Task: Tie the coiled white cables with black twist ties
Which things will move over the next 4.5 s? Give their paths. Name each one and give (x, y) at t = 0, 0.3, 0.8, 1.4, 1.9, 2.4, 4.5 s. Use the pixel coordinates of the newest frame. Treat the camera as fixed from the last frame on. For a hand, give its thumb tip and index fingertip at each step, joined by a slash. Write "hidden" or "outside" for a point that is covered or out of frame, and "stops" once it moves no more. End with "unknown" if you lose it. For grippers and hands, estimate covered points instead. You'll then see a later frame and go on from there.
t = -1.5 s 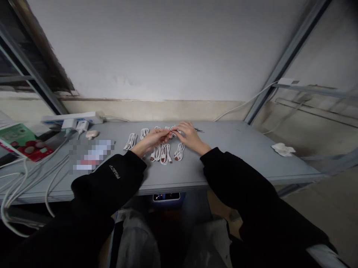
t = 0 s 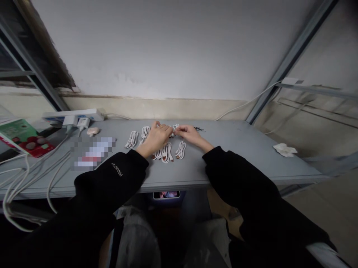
black twist tie: (174, 130) (175, 130) (176, 136) (180, 134) (179, 133) (176, 130) hidden
left hand: (169, 131)/(170, 135) (170, 130)/(171, 133) (176, 136)/(176, 138) (171, 134)/(177, 137) (168, 131)/(174, 134) (167, 129)/(168, 133) (157, 128)/(158, 127)
right hand: (173, 131)/(174, 135) (175, 132)/(179, 136) (176, 138)/(180, 141) (178, 135)/(183, 139) (180, 134)/(182, 137) (178, 130)/(181, 133) (200, 126)/(199, 127)

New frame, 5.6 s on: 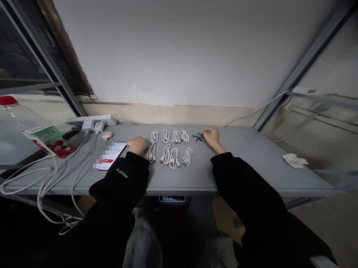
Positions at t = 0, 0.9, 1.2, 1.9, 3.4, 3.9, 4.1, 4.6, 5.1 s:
coiled white cable: hidden (151, 126) (154, 125) (163, 129) (169, 131) (168, 130) (167, 130) (167, 130) (177, 133)
black twist tie: hidden hidden hidden (197, 136) (178, 132) (177, 131) (177, 132) (175, 132) (174, 129)
left hand: (145, 144)/(145, 144) (152, 127)/(153, 128) (161, 124)/(158, 129) (168, 127)/(165, 134) (177, 129)/(171, 137) (175, 128)/(172, 135) (174, 126)/(172, 134) (171, 121)/(172, 133) (179, 127)/(175, 139)

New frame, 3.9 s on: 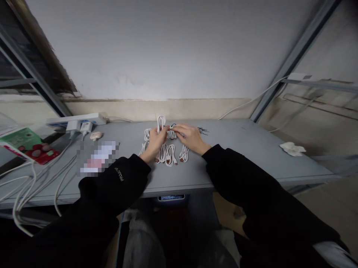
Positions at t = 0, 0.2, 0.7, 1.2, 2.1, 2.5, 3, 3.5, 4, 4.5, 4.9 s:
coiled white cable: (161, 126) (160, 125) (160, 125) (171, 128) (168, 131) (170, 133) (172, 129) (171, 130) (171, 128) (171, 129) (169, 131)
left hand: (170, 123)/(167, 131) (169, 121)/(166, 130) (164, 116)/(167, 129) (173, 121)/(171, 135) (169, 124)/(170, 136) (169, 124)/(171, 141) (176, 131)/(173, 126) (172, 131)/(173, 130) (174, 126)/(172, 134) (176, 129)/(176, 130) (176, 128)/(173, 133)
right hand: (175, 131)/(169, 130) (174, 132)/(170, 130) (174, 131)/(169, 130) (173, 129)/(169, 128) (169, 132)/(167, 129) (170, 133)/(172, 135) stops

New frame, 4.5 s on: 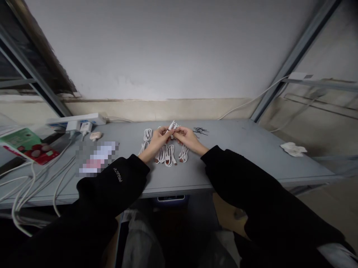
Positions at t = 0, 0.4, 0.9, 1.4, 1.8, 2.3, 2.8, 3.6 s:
left hand: (175, 129)/(175, 131) (176, 128)/(173, 133) (172, 128)/(169, 136) (173, 129)/(170, 136) (172, 127)/(170, 135) (174, 124)/(172, 138) (173, 124)/(173, 135) (174, 131)/(173, 135)

